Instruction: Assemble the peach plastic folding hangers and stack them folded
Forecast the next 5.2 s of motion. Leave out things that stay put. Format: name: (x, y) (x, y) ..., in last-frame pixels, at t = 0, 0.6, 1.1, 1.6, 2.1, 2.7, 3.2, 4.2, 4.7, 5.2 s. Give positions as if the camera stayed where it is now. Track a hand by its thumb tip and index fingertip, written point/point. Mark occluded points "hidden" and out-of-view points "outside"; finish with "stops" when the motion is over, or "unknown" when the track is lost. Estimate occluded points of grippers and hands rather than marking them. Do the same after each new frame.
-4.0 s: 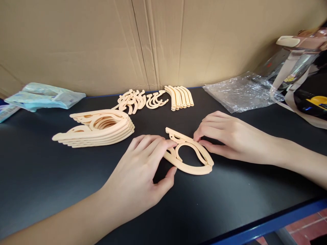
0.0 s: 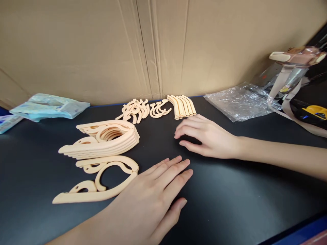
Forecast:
peach notched hanger end piece: hidden (135, 115) (152, 117) (183, 151) (175, 163) (173, 165) (177, 167) (179, 165) stops
peach notched hanger end piece: hidden hidden hidden hidden hidden (132, 106) (169, 118) (173, 153) stops
left hand: (186, 196)/(194, 175) (184, 199)/(194, 175) (186, 196)/(194, 174) (182, 189)/(186, 170) (181, 189)/(180, 175) (178, 188)/(178, 177) (168, 185)/(180, 179) (165, 178)/(177, 167) (167, 178)/(178, 167) (163, 178)/(176, 169)
right hand: (181, 142)/(178, 141) (134, 114)/(138, 110) (166, 110)/(171, 113) (191, 144)/(189, 142) (146, 101)/(140, 102) (137, 94)/(138, 98) (178, 105)/(176, 107) (166, 110)/(168, 112) (161, 108)/(166, 111) (178, 117)/(180, 119)

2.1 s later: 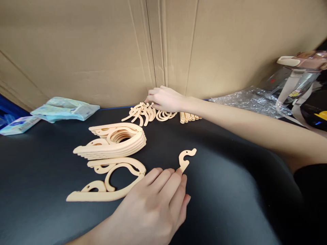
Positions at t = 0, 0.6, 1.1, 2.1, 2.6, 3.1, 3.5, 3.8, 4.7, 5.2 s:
peach notched hanger end piece: (182, 166) (180, 168) (184, 171) (186, 168) (186, 169) (186, 168) (186, 160) (186, 165) (178, 173) (178, 173)
peach notched hanger end piece: hidden (140, 109) (176, 121) (180, 156) (180, 157) (181, 156) (183, 154) (183, 156) (176, 166) (176, 166)
peach hanger hook: hidden hidden hidden hidden (169, 114) (173, 119) (180, 157) (179, 162) (181, 166) (181, 166)
left hand: (189, 192)/(188, 178) (186, 191)/(185, 181) (176, 188)/(187, 182) (172, 180)/(183, 170) (174, 181)/(185, 170) (171, 181)/(182, 172) (174, 176)/(183, 168) (174, 178)/(181, 176) (196, 229)/(201, 233) (193, 227)/(199, 231)
right hand: (153, 104)/(147, 105) (144, 97)/(145, 101) (185, 109)/(183, 110) (172, 113)/(174, 115) (168, 111)/(173, 114) (186, 121)/(187, 123) (203, 157)/(199, 162) (203, 164)/(197, 168) (203, 111)/(200, 108) (200, 109)/(204, 112)

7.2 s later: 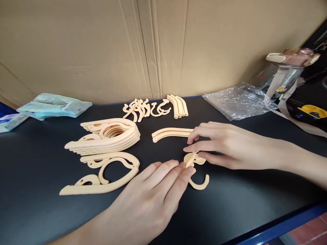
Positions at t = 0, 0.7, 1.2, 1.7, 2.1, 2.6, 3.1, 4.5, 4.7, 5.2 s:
peach notched hanger end piece: (192, 169) (194, 181) (190, 179) stops
peach notched hanger end piece: (188, 161) (196, 172) (190, 184) stops
peach hanger hook: (193, 184) (198, 178) (192, 121) (202, 110) (201, 112) (195, 123) (195, 126) (196, 131) stops
curved peach hanger arm: (173, 135) (173, 135) (177, 134) (179, 141) (187, 143) (167, 174) (165, 192) (179, 166) (182, 166) (183, 165)
left hand: (177, 187)/(190, 171) (183, 184)/(198, 164) (158, 151)/(164, 140) (160, 145)/(157, 149) (166, 142)/(167, 139) (162, 129)/(166, 127) (178, 158)/(177, 148) (184, 169)/(186, 167) (184, 167)/(187, 167) (184, 169)/(189, 157)
right hand: (199, 157)/(187, 154) (203, 154)/(200, 162) (205, 123)/(204, 123) (206, 127)/(199, 119) (201, 131)/(197, 128) (199, 135)/(192, 131) (197, 143)/(191, 137) (197, 144)/(188, 135) (196, 144)/(184, 136) (192, 146)/(190, 139)

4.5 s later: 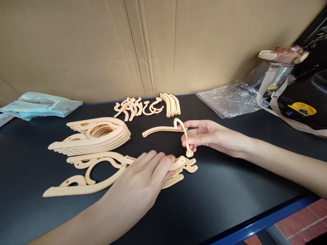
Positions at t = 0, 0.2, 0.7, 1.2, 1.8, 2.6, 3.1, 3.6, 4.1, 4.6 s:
curved peach hanger arm: (168, 165) (170, 166) (171, 164) (168, 159) (172, 159) (173, 158) (174, 158) (169, 152) (171, 154) (171, 155)
left hand: (170, 168)/(173, 167) (171, 167)/(175, 166) (170, 168)/(177, 157) (169, 161)/(171, 158) (165, 162)/(177, 156) (173, 163)/(179, 155) (167, 164)/(175, 150) (166, 156)/(172, 149) (165, 157)/(175, 150) (158, 158)/(174, 146)
right hand: (184, 143)/(176, 135) (183, 144)/(173, 135) (178, 146)/(178, 138) (182, 143)/(181, 132) (181, 145)/(180, 138) (181, 143)/(179, 137) (180, 144)/(180, 135) (180, 138)/(179, 127) (180, 138)/(179, 129) (178, 141)/(180, 130)

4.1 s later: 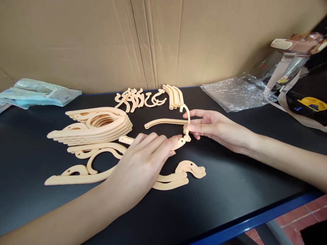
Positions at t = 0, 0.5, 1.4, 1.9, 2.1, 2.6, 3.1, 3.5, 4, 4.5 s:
peach hanger hook: (189, 117) (188, 118) (174, 97) (162, 118) (158, 125) (160, 129) (166, 130) stops
curved peach hanger arm: (174, 146) (174, 147) (155, 149) (142, 175) (137, 186) (138, 191) (141, 195) (140, 196) (141, 193) (144, 186)
curved peach hanger arm: (166, 121) (166, 121) (178, 122) (185, 130) (190, 126) (181, 154) (180, 158) (180, 159) stops
left hand: (168, 149)/(179, 142) (160, 150)/(178, 138) (163, 145)/(170, 130) unknown
right hand: (185, 129)/(183, 121) (182, 133)/(184, 121) (182, 133)/(172, 127) (184, 131)/(183, 131) (186, 133)/(191, 130) (181, 160)/(180, 155) (179, 162)/(178, 153) (179, 162)/(181, 155) stops

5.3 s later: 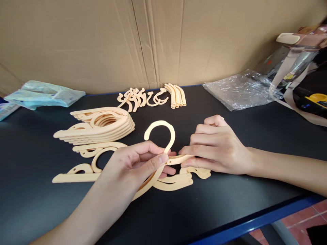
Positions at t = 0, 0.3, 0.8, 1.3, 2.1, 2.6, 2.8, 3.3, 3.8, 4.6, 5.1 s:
peach notched hanger end piece: (186, 183) (186, 183) (186, 183) (186, 183) (186, 183) (186, 183) (189, 183) (192, 211) stops
peach notched hanger end piece: (184, 176) (184, 176) (184, 176) (184, 176) (184, 176) (184, 176) (187, 176) (168, 153) (166, 154) (166, 160) (162, 168)
peach hanger hook: (171, 129) (176, 131) (181, 119) (162, 131) (183, 123) (191, 124) (191, 123) (190, 123) (191, 124) (190, 124) (185, 129)
curved peach hanger arm: (148, 185) (151, 183) (173, 159) (177, 162) (189, 142) (197, 140) (192, 142) (197, 140) (185, 146) (196, 142) (188, 162)
curved peach hanger arm: (181, 159) (182, 162) (202, 138) (162, 126) (185, 117) (194, 118) (188, 119) (187, 119) (191, 119) (188, 119) (189, 121)
left hand: (176, 153)/(172, 165) (176, 156)/(175, 164) (169, 165)/(175, 162) (160, 168)/(182, 161) (168, 148)/(177, 145) (179, 172)/(182, 163) (179, 173)/(184, 171) (149, 159)/(171, 152) (150, 154)/(172, 150) (165, 161)/(162, 175) (180, 169)/(160, 177)
right hand: (183, 161)/(185, 154) (182, 163)/(188, 158) (190, 151)/(206, 138) (190, 142)/(184, 123) (197, 124)/(193, 121) (202, 119)/(195, 114) (194, 140)/(189, 135) (193, 147)/(187, 141) (190, 163)/(186, 154) (194, 147)/(195, 145) (191, 168)/(194, 166)

